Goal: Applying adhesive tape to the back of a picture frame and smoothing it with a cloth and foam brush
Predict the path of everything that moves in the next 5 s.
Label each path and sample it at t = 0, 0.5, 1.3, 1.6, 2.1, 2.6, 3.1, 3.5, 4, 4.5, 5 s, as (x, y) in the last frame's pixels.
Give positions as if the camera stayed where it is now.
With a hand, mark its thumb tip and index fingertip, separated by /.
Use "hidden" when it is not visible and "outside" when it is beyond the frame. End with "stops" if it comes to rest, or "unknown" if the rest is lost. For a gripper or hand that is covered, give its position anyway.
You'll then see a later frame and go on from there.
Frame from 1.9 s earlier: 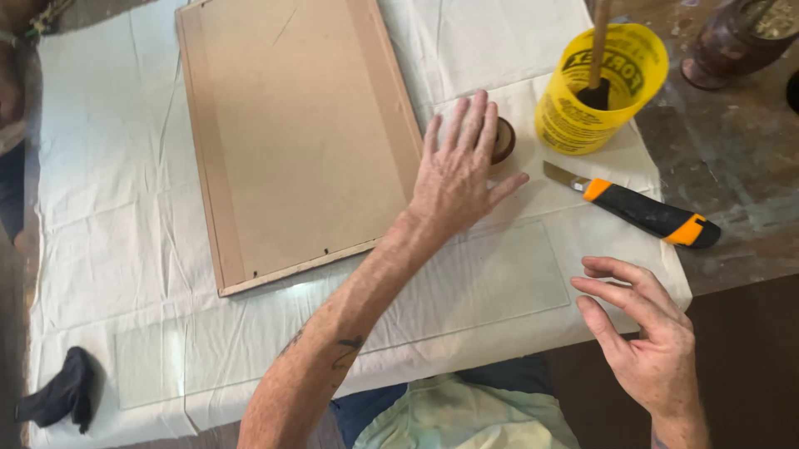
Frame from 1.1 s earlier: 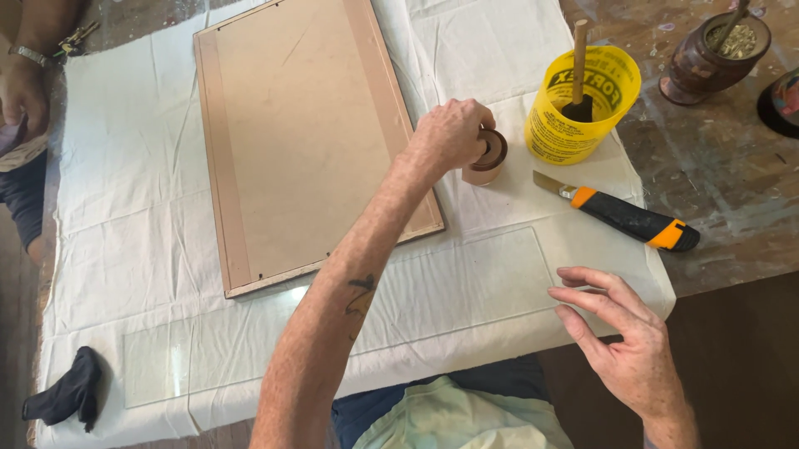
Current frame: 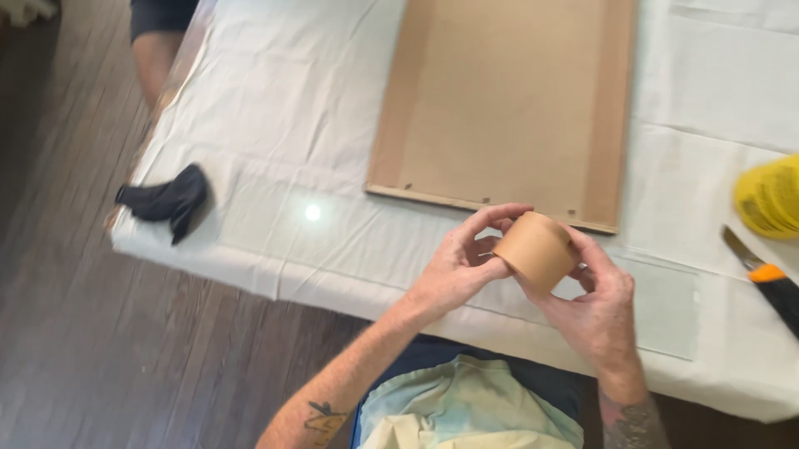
roll of brown paper tape: (537, 251) (425, 221) (455, 183) (457, 181) (471, 189) (473, 191) (471, 190) (466, 188) (464, 185) (467, 185) (621, 204)
left hand: (517, 264)/(521, 204) (389, 206)/(427, 205) (375, 180)/(362, 161) (378, 191)/(371, 181) (374, 186)/(365, 177) (362, 180)/(368, 181) (365, 183)/(369, 182) (364, 183)/(370, 181) (367, 189)/(374, 182) (373, 188)/(378, 183) (375, 190)/(379, 182)
right hand: (510, 277)/(553, 222) (417, 253)/(435, 198) (454, 213)/(468, 166) (456, 214)/(470, 168) (469, 222)/(481, 173) (471, 222)/(483, 180) (469, 222)/(481, 178) (464, 219)/(475, 176) (461, 217)/(473, 174) (466, 219)/(473, 176) (610, 243)/(615, 182)

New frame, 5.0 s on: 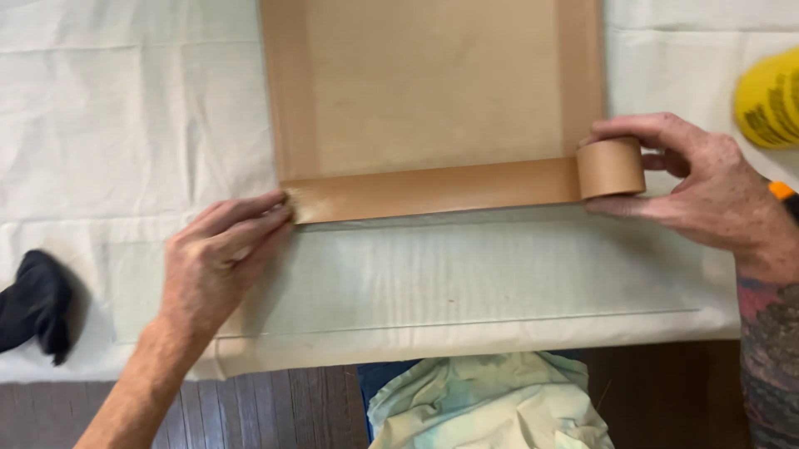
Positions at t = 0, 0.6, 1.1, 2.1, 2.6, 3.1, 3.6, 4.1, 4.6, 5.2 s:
roll of brown paper tape: (611, 168) (659, 170) (656, 174) (649, 176) (636, 179) (635, 178) (660, 170) (688, 161) (703, 164) (730, 176)
strip of brown paper tape: hidden hidden hidden hidden hidden hidden hidden hidden (637, 288) (718, 304)
left hand: (290, 226)/(292, 213) (289, 225)/(293, 218) (289, 225)/(293, 220) (288, 226)/(290, 224) (286, 228)/(289, 222) (285, 230)/(288, 220) (330, 181)/(301, 172) (565, 184)/(565, 149) (646, 236)/(640, 220) (715, 249)/(698, 190)
right hand: (599, 212)/(595, 131) (657, 200)/(654, 138) (655, 201)/(651, 142) (659, 194)/(645, 145) (642, 202)/(627, 150) (631, 204)/(625, 149) (639, 204)/(644, 138) (664, 187)/(686, 124) (714, 175)/(707, 135) (722, 249)/(733, 220)

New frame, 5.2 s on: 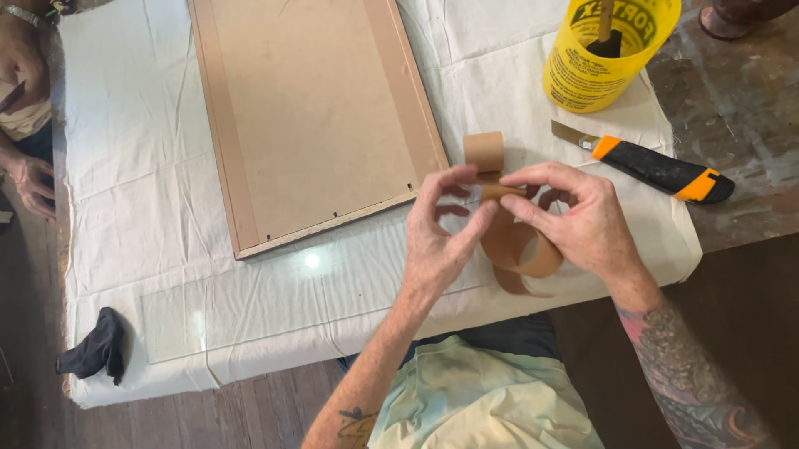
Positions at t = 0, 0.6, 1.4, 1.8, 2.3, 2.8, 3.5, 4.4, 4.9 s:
strip of brown paper tape: (518, 247) (512, 190) (506, 193) (498, 198) (506, 199) (500, 211) (511, 208) (521, 216) (524, 204)
left hand: (496, 204)/(473, 166) (486, 150)/(471, 131) (480, 144)/(479, 131) (473, 147)/(469, 144) (488, 151)/(488, 143) (488, 162)/(487, 159) (489, 163)/(486, 155) (497, 158)/(500, 149) (491, 153)/(484, 148)
right hand: (499, 202)/(501, 179) (499, 132)/(499, 123) (502, 139)/(502, 132) (492, 142)/(492, 133) (502, 143)/(502, 136) (510, 152)/(506, 152) (504, 158)/(504, 156) (518, 155)/(519, 142) (525, 152)/(524, 130)

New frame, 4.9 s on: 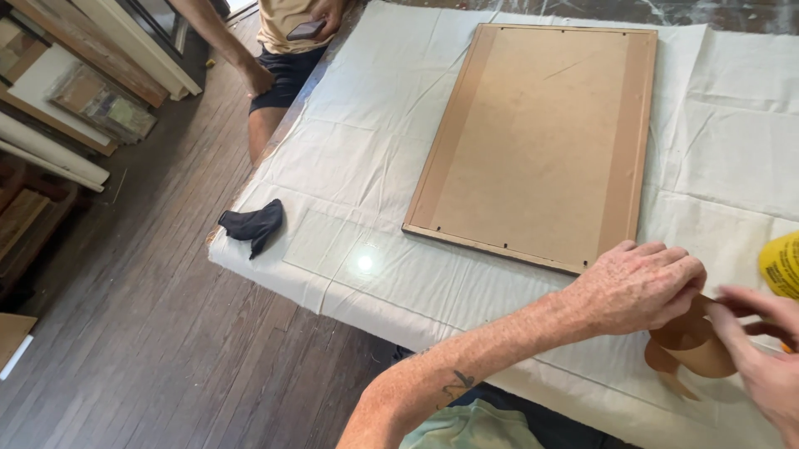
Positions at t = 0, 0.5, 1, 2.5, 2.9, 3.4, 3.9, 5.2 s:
strip of brown paper tape: (690, 347) (687, 340) (670, 329) (650, 343) (654, 352) (680, 344) (682, 340) (671, 340)
black and orange utility knife: outside outside outside (782, 388) (766, 377) (778, 348) (781, 339) outside
left hand: (696, 286)/(688, 279) (665, 278)/(667, 258) (665, 285)/(664, 275) (637, 287)/(657, 282) (654, 314)/(668, 293) (681, 312)/(680, 273) (684, 309)/(685, 266) (684, 303)/(697, 306)
right hand: (714, 304)/(723, 286) (720, 306)/(724, 301) (756, 327)/(750, 322) outside/(798, 379) (797, 398)/(784, 372) (792, 369)/outside (792, 361)/outside outside

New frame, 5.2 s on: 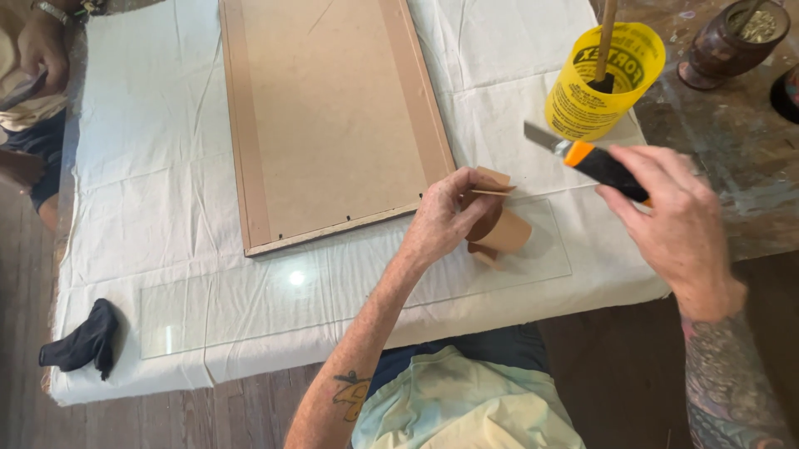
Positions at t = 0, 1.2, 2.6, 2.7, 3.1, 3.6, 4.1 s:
roll of brown paper tape: (494, 177) (483, 151) (473, 137) stops
strip of brown paper tape: (501, 231) (440, 266) (567, 283) (577, 292) (620, 294) (756, 319) (706, 314)
black and orange utility knife: (602, 166) (604, 185) stops
yellow plastic cup with foam brush: (602, 84) (602, 84) (602, 84) (602, 84) (555, 87) (534, 80) (534, 80)
brown mate gourd: (733, 45) (733, 45) (781, 11) (769, 36) stops
left hand: (494, 194)/(505, 190) (426, 225)/(445, 209) (526, 233)/(558, 234) (543, 238)/(573, 240) (577, 242)/(612, 231) (793, 259)/outside (752, 253)/(756, 247)
right hand: (604, 192)/(615, 147) (497, 143)/(488, 127) (746, 31)/outside (687, 92)/(697, 45) (561, 133)/(597, 69) (718, 324)/(719, 301) (673, 355)/(695, 343)

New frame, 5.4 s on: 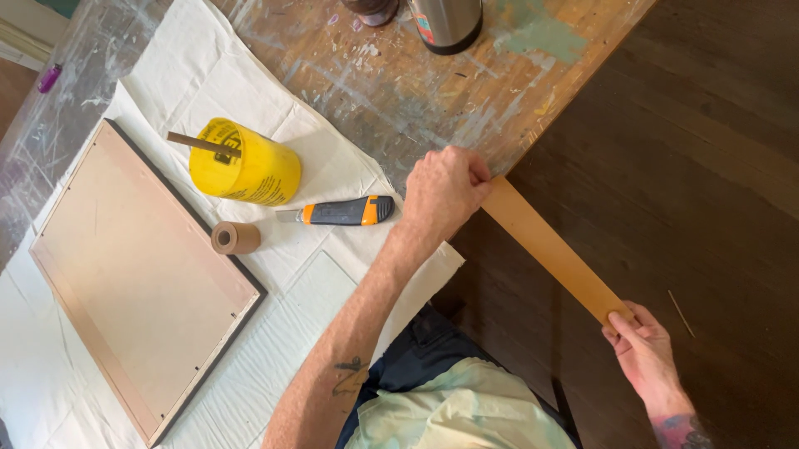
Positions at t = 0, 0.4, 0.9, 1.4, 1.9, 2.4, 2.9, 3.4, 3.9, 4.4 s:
strip of brown paper tape: (556, 252) (548, 248) (547, 245) (541, 247) (525, 231) (522, 234) (505, 221) (443, 171) (409, 143) (375, 162)
left hand: (473, 189)/(485, 188) (477, 189)/(479, 191) (466, 187)/(481, 185) (467, 204)/(482, 180) (465, 185)/(465, 177) (475, 184)/(468, 180) (456, 169)/(454, 167) (376, 97)/(364, 106) (333, 68)/(310, 61) (205, 113)/(214, 93)
right hand: (614, 319)/(619, 305) (613, 308)/(612, 308) (606, 306)/(606, 306) (597, 302)/(599, 298) (577, 284)/(574, 279) (568, 281)/(567, 280) (558, 271)/(555, 269) (517, 234)/(517, 230) (488, 202)/(498, 213) (519, 213)/(529, 204)

